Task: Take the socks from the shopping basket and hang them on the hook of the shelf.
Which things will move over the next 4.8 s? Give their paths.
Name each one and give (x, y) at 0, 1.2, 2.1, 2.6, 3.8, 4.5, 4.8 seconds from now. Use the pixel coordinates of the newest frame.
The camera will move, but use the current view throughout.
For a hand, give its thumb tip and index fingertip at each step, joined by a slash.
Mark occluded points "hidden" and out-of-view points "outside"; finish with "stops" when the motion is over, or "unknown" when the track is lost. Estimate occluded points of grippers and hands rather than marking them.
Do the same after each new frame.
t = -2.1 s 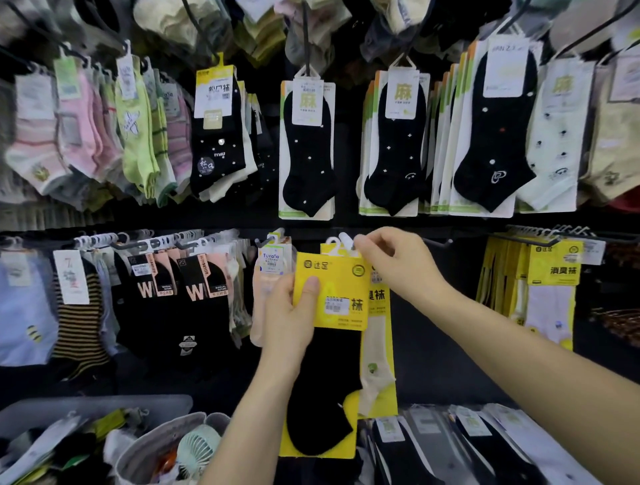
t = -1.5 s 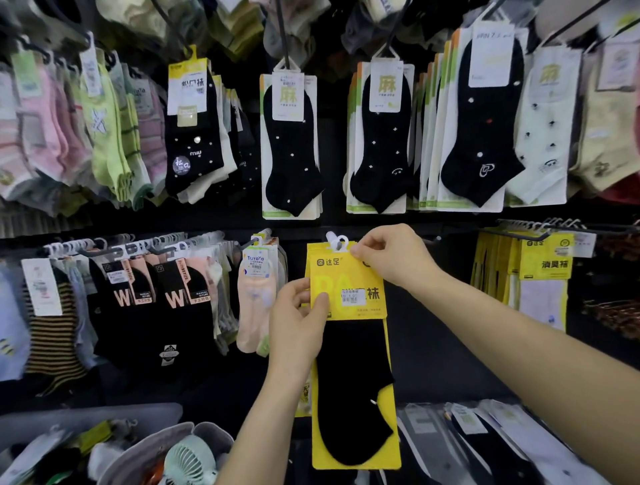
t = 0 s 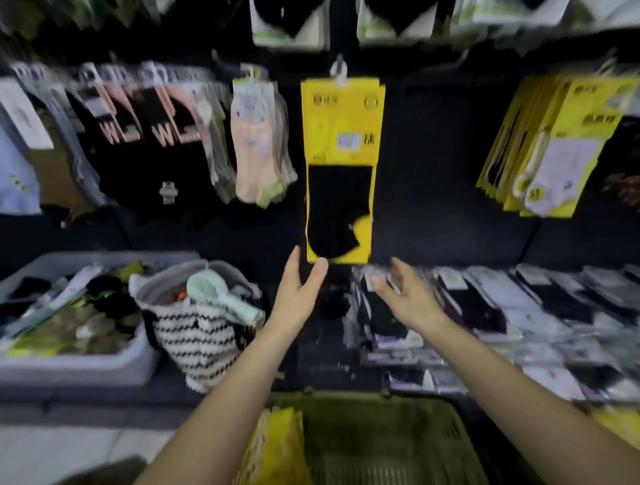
pale pink socks on yellow card: hidden outside outside outside (287, 479) outside outside
left hand: (325, 272)/(304, 257) outside outside outside/(267, 471) (285, 467)/(265, 424) (288, 464)/(275, 428) outside/(278, 444)
right hand: (368, 284)/(386, 265) outside outside/(307, 455) outside/(311, 461) (294, 480)/(307, 428) (301, 471)/(318, 444) outside/(325, 443)

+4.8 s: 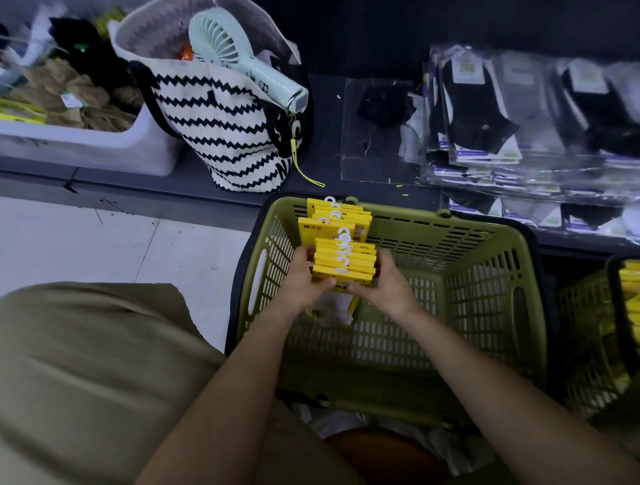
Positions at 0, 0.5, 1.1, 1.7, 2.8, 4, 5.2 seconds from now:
pale pink socks on yellow card: (338, 295) (351, 294) (406, 233) outside outside hidden hidden
left hand: (333, 283)/(317, 247) (352, 278)/(339, 240) (416, 166)/(388, 130) unknown
right hand: (347, 287)/(367, 252) (360, 283)/(370, 254) (435, 175)/(452, 157) outside unknown

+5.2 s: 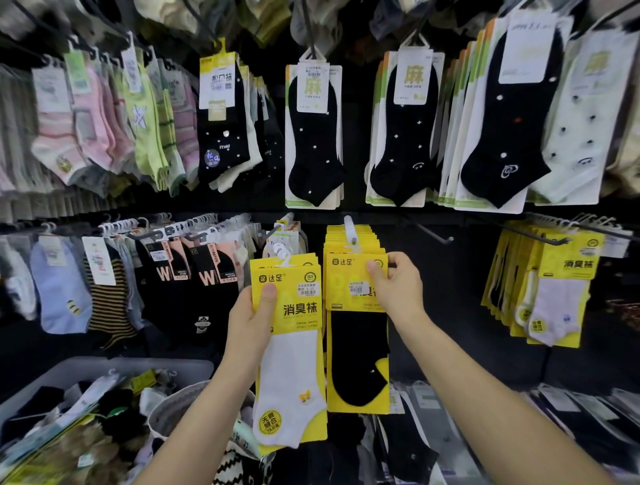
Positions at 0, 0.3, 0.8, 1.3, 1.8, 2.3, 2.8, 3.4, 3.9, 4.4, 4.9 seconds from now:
white butterfly socks on yellow card: (289, 355) (311, 347) (363, 345) (351, 327) (365, 324) hidden hidden hidden hidden hidden hidden
white butterfly socks on yellow card: hidden hidden (309, 347) (280, 343) (311, 347) (356, 332) (356, 324) hidden hidden hidden hidden
white butterfly socks on yellow card: hidden hidden hidden hidden hidden (295, 340) (293, 355) (355, 339) (343, 326) (352, 327) (353, 325)
left hand: (272, 281)/(281, 285) (294, 274)/(302, 272) (300, 280)/(307, 272) (263, 284)/(273, 286) (306, 281)/(310, 281) (272, 284)/(284, 291) (285, 291)/(293, 297) (343, 264)/(344, 279) (348, 277)/(335, 263) (338, 250)/(341, 240) (346, 322)/(342, 303)
right hand: (369, 257)/(375, 260) (370, 259)/(389, 256) (376, 264)/(380, 267) (361, 254)/(367, 260) (361, 268)/(376, 274) (373, 252)/(378, 263) (368, 269)/(387, 270) (378, 253)/(377, 263) (364, 281)/(383, 263) (345, 287)/(367, 253) (352, 331)/(374, 295)

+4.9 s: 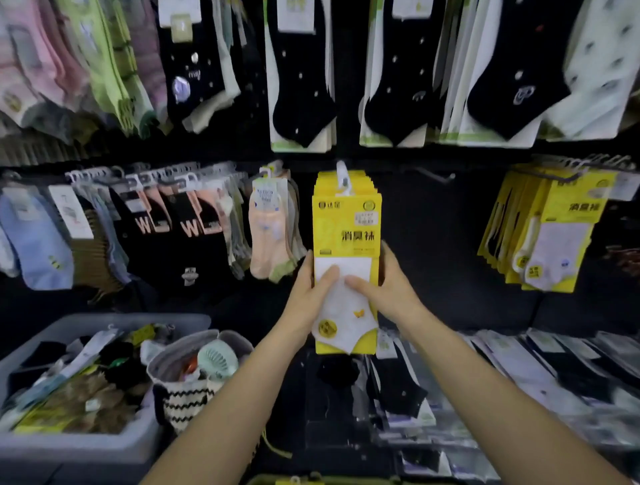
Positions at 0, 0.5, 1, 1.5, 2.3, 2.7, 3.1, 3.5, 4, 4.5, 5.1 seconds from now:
white butterfly socks on yellow card: (346, 274) (346, 318) (346, 318) (346, 318) (346, 318) hidden hidden hidden hidden hidden hidden
pale pink socks on yellow card: hidden outside outside outside (373, 402) (353, 324) (340, 306) (351, 294) (362, 273) (336, 272) (359, 285)
cream socks on yellow card: hidden hidden hidden hidden hidden hidden hidden hidden (319, 291) (263, 305) (298, 322)
left hand: (338, 269)/(334, 250) outside outside outside (355, 329)/(346, 307) (326, 244)/(325, 232) (319, 232)/(315, 221) (317, 220)/(320, 213) (317, 219)/(321, 213) (240, 235)/(240, 229) (281, 232)/(276, 226)
right hand: (344, 278)/(368, 242) outside outside/(324, 482) outside (382, 317)/(392, 317) (364, 241)/(374, 236) (354, 208)/(355, 214) (347, 183)/(350, 185) (354, 173)/(351, 174) (350, 175)/(342, 178) (305, 229)/(325, 235)

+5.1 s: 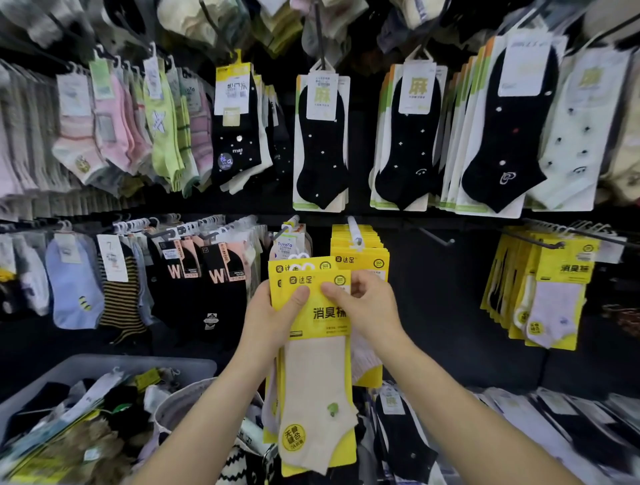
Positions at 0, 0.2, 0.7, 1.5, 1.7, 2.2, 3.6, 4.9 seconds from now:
cream socks on yellow card: (316, 370) (336, 364) (363, 340) (363, 334) hidden hidden hidden hidden
cream socks on yellow card: hidden hidden (313, 353) (309, 352) (342, 360) (360, 356) hidden hidden
gray socks on yellow card: hidden hidden hidden hidden hidden hidden (341, 367) (384, 348)
left hand: (304, 286)/(300, 281) (311, 295)/(310, 284) (309, 289)/(310, 279) (306, 285)/(303, 277) (326, 285)/(327, 277) (342, 288)/(341, 282) (352, 296)/(344, 289) (349, 286)/(348, 284)
right hand: (324, 284)/(341, 289) (349, 285)/(359, 283) (376, 241)/(370, 249) (334, 264)/(350, 264) (355, 267)/(366, 270) (379, 252)/(380, 261) (368, 265)/(366, 270) (364, 254)/(363, 258)

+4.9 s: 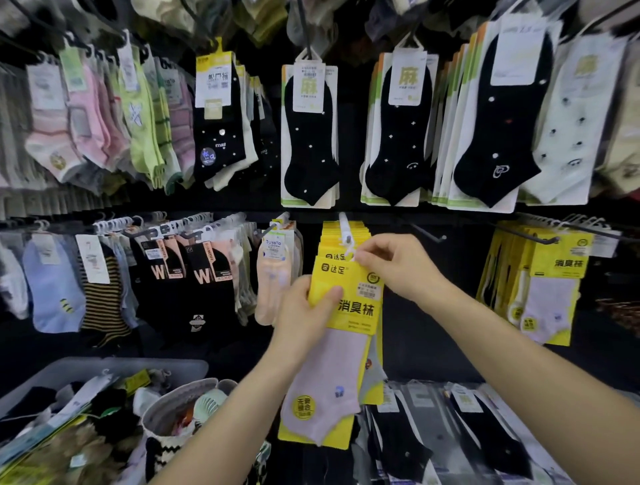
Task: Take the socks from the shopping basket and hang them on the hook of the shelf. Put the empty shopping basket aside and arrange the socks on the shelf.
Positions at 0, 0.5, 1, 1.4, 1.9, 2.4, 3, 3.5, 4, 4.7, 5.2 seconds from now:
lilac socks on yellow card: (331, 350) (344, 333) (350, 328) (347, 327) (347, 328) (350, 326) (342, 386) stops
left hand: (338, 285)/(336, 284) (331, 281)/(315, 268) (340, 276)/(342, 259) (332, 245)/(331, 246) (310, 269)/(357, 277) (312, 298)/(356, 306) outside outside outside outside outside
right hand: (353, 252)/(352, 257) (352, 238)/(355, 244) (349, 285)/(354, 263) (338, 276)/(357, 245) (339, 304)/(362, 271) (341, 339)/(363, 308) outside outside outside outside outside

